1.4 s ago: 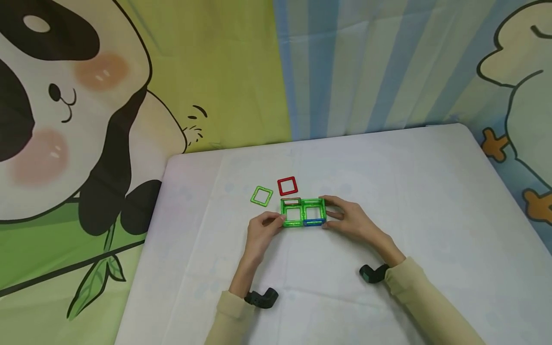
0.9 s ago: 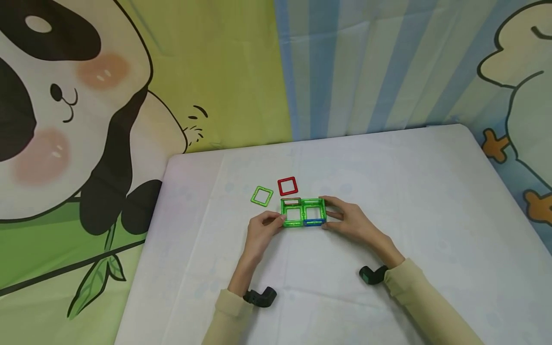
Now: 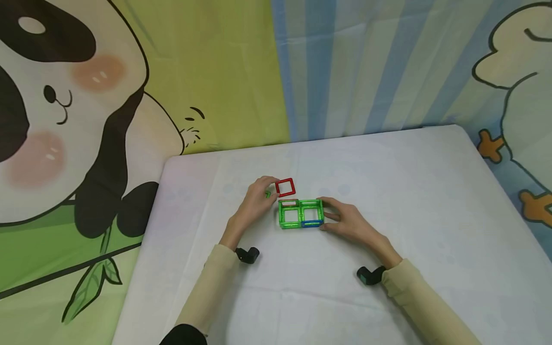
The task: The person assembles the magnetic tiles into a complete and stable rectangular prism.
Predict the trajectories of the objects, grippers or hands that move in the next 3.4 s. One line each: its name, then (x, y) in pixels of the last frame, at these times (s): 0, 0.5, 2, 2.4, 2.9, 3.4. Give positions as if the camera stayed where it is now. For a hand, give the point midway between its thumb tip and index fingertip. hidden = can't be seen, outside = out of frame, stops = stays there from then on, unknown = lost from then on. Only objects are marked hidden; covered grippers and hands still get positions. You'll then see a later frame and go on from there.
red square magnetic tile: (285, 187) (286, 188) (313, 212) stops
left hand: (276, 188) (287, 188) (317, 214) (307, 204) (258, 198) (267, 200)

